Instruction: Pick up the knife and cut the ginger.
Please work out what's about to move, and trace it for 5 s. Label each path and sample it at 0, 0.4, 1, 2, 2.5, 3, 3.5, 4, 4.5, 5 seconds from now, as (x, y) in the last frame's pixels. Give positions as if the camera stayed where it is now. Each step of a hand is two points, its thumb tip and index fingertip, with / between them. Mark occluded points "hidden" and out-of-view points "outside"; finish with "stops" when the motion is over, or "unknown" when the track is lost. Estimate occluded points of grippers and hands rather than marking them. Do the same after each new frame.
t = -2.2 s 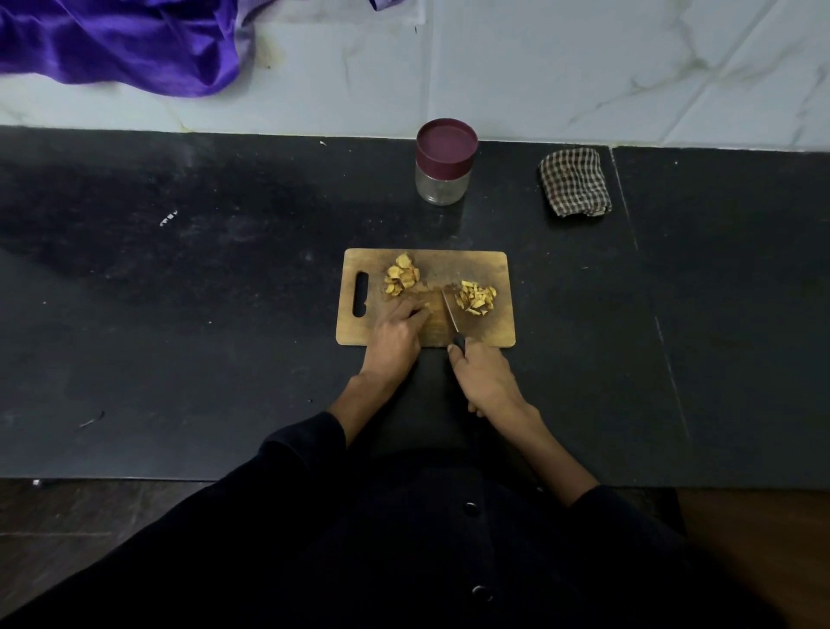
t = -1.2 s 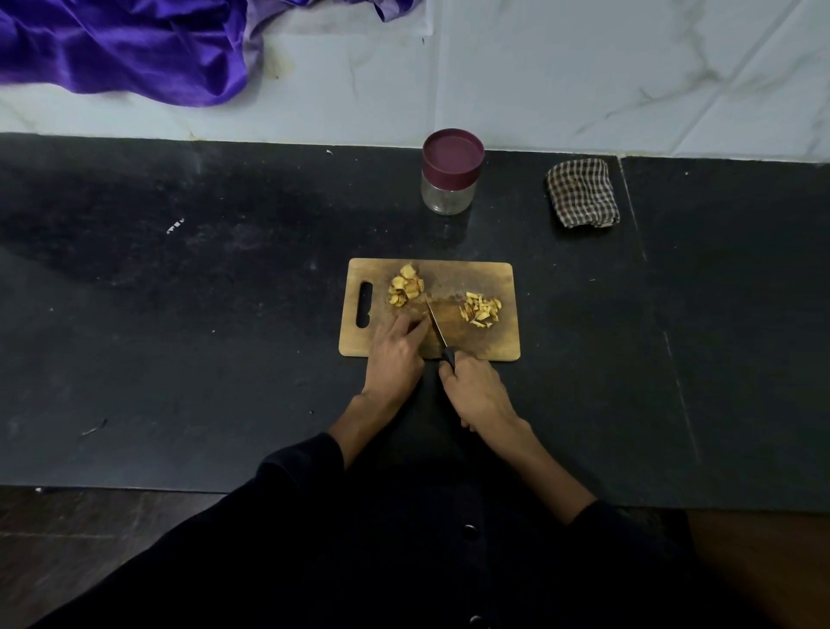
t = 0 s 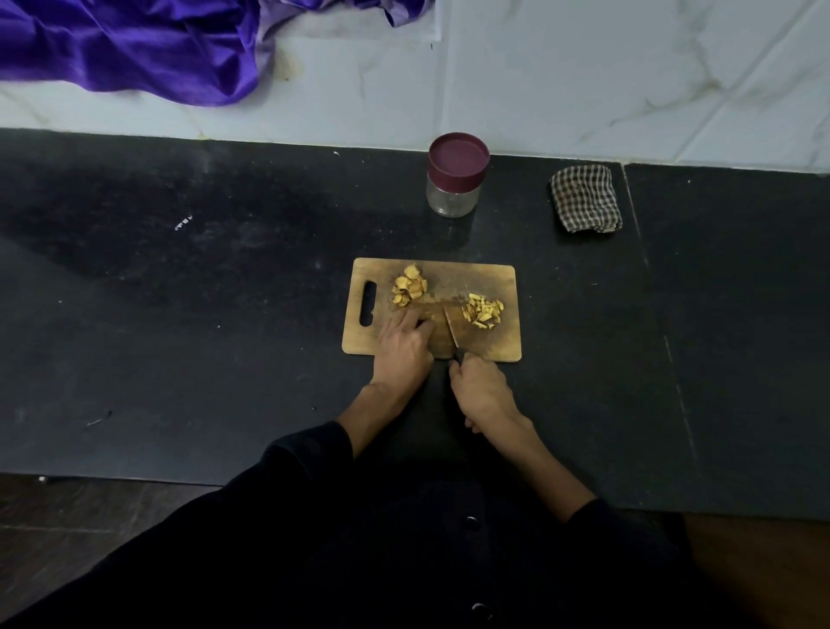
black-handled knife: (456, 345) (448, 343) (470, 342) (457, 341) (457, 340) (457, 342) (465, 337) (433, 294) (432, 289) (476, 309)
ginger slice: hidden hidden (399, 300) (399, 299) (395, 292) (432, 306) (428, 313) (428, 313) (429, 314) (435, 314)
left hand: (412, 341)/(424, 338) (404, 344)/(420, 330) (406, 343)/(422, 340) (400, 304)/(394, 287) (400, 297)/(395, 286) (429, 310)/(434, 301) (425, 316)/(431, 298) (418, 316)/(427, 308) (418, 316)/(425, 306) (430, 310)/(433, 306)
right hand: (455, 358)/(460, 374) (445, 361)/(451, 376) (466, 357)/(471, 366) (455, 357)/(463, 373) (453, 359)/(459, 371) (454, 359)/(461, 371) (461, 352)/(465, 366) (443, 317)/(445, 310) (441, 312)/(444, 308) (475, 336)/(470, 328)

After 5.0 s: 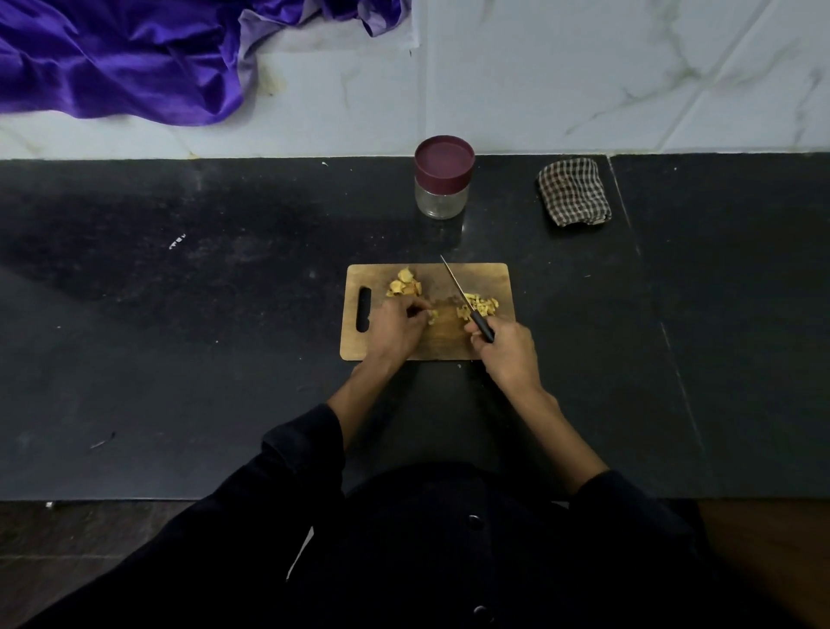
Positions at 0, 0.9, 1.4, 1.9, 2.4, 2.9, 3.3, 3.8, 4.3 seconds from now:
black-handled knife: (471, 307) (447, 330) (441, 328) (443, 336) (440, 339) (460, 343) (442, 342) stops
right hand: (471, 335)/(467, 327) (442, 347)/(447, 335) (442, 348)/(448, 341) (438, 353)/(448, 354) (439, 367)/(446, 360) (452, 360)/(460, 365) (433, 362)/(442, 367) (433, 361)/(441, 365) (436, 369)/(442, 364)

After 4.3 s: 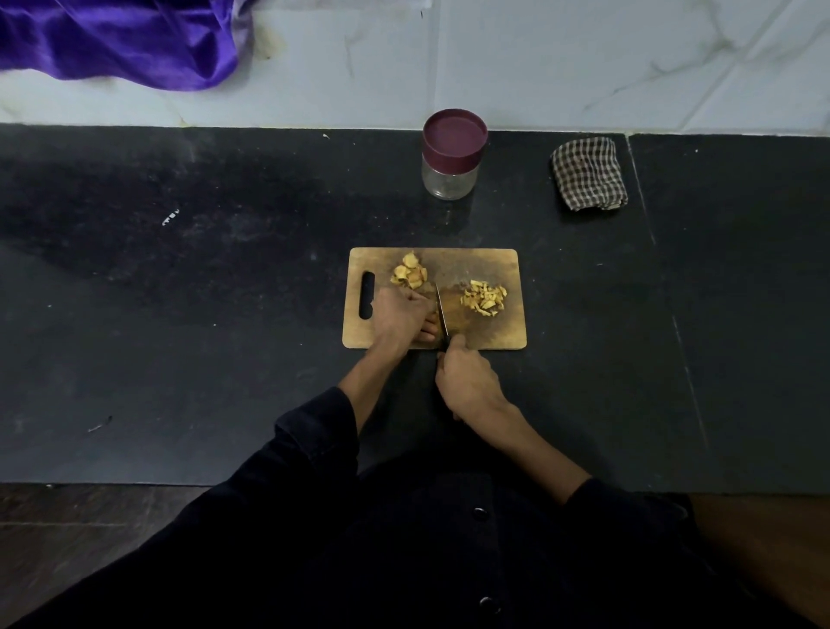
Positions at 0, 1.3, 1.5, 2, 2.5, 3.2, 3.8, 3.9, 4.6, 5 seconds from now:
black-handled knife: (445, 329) (446, 331) (445, 328) (448, 339) (469, 334) (474, 333) (469, 327) (470, 328) (475, 333) (467, 335)
ginger slice: hidden hidden hidden hidden hidden (404, 292) (403, 291) (403, 291) (431, 306) (435, 311)
left hand: (432, 303)/(432, 308) (430, 303)/(432, 309) (430, 302)/(432, 309) (431, 303)/(433, 307) (428, 303)/(432, 307) (414, 303)/(418, 307) (403, 299)/(402, 292) (405, 295)/(401, 288) (430, 305)/(435, 293) (428, 312)/(429, 294)
right hand: (441, 359)/(447, 354) (441, 351)/(450, 351) (442, 353)/(449, 352) (448, 367)/(454, 359) (460, 353)/(468, 359) (467, 351)/(475, 357) (465, 347)/(472, 354) (466, 347)/(472, 354) (471, 351)/(476, 358) (463, 355)/(469, 358)

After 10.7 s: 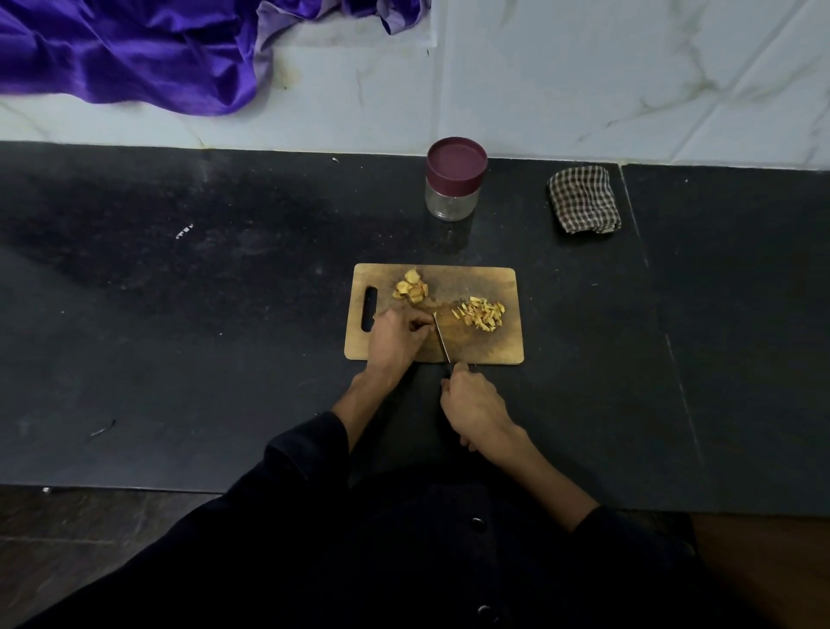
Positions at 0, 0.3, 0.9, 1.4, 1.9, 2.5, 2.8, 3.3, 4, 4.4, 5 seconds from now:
black-handled knife: (447, 358) (462, 350) (464, 348) (471, 340) (468, 349) (492, 344) (473, 325) stops
ginger slice: hidden hidden hidden hidden (400, 292) (400, 292) (400, 292) (399, 291) (429, 317) (432, 324) (431, 327)
left hand: (430, 327)/(430, 318) (430, 328)/(430, 319) (430, 333)/(444, 310) (430, 333)/(441, 316) (422, 337)/(435, 321) (441, 341)/(454, 331) (413, 314)/(414, 301) (400, 293)/(399, 287) (425, 319)/(425, 310) (426, 332)/(428, 318) (428, 331)/(430, 315)
right hand: (444, 378)/(453, 380) (457, 366)/(464, 377) (469, 371)/(469, 393) (464, 356)/(470, 367) (464, 365)/(470, 375) (488, 353)/(493, 357) (472, 341)/(473, 351) stops

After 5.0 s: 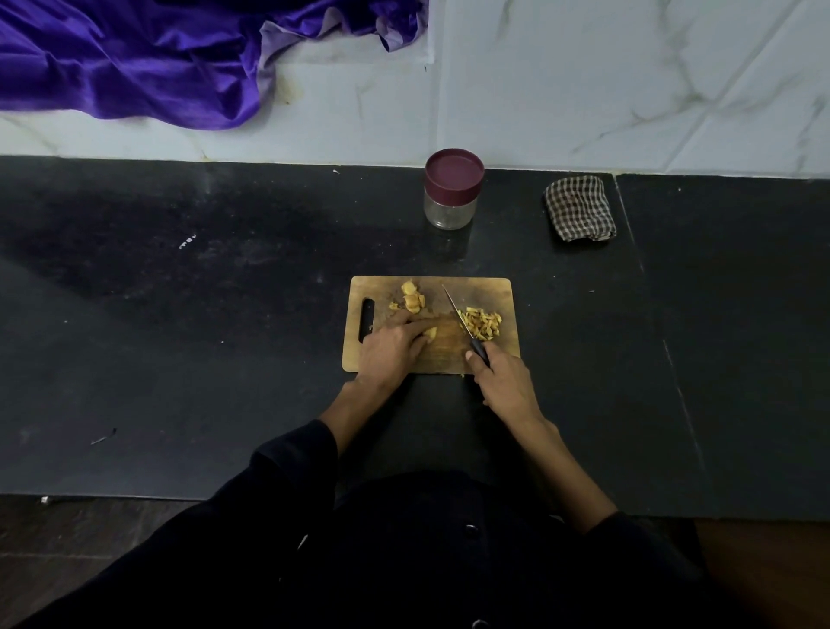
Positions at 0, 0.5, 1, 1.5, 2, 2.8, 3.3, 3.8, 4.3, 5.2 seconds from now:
black-handled knife: (469, 333) (461, 343) (452, 352) (443, 353) (448, 371) (455, 357) (441, 356) stops
right hand: (467, 351)/(470, 359) (456, 364)/(456, 367) (445, 368)/(450, 375) (436, 373)/(446, 379) (444, 391)/(452, 394) (447, 375)/(457, 378) (436, 379)/(446, 384) (439, 379)/(447, 379) (442, 387)/(449, 386) (442, 380)/(448, 379)

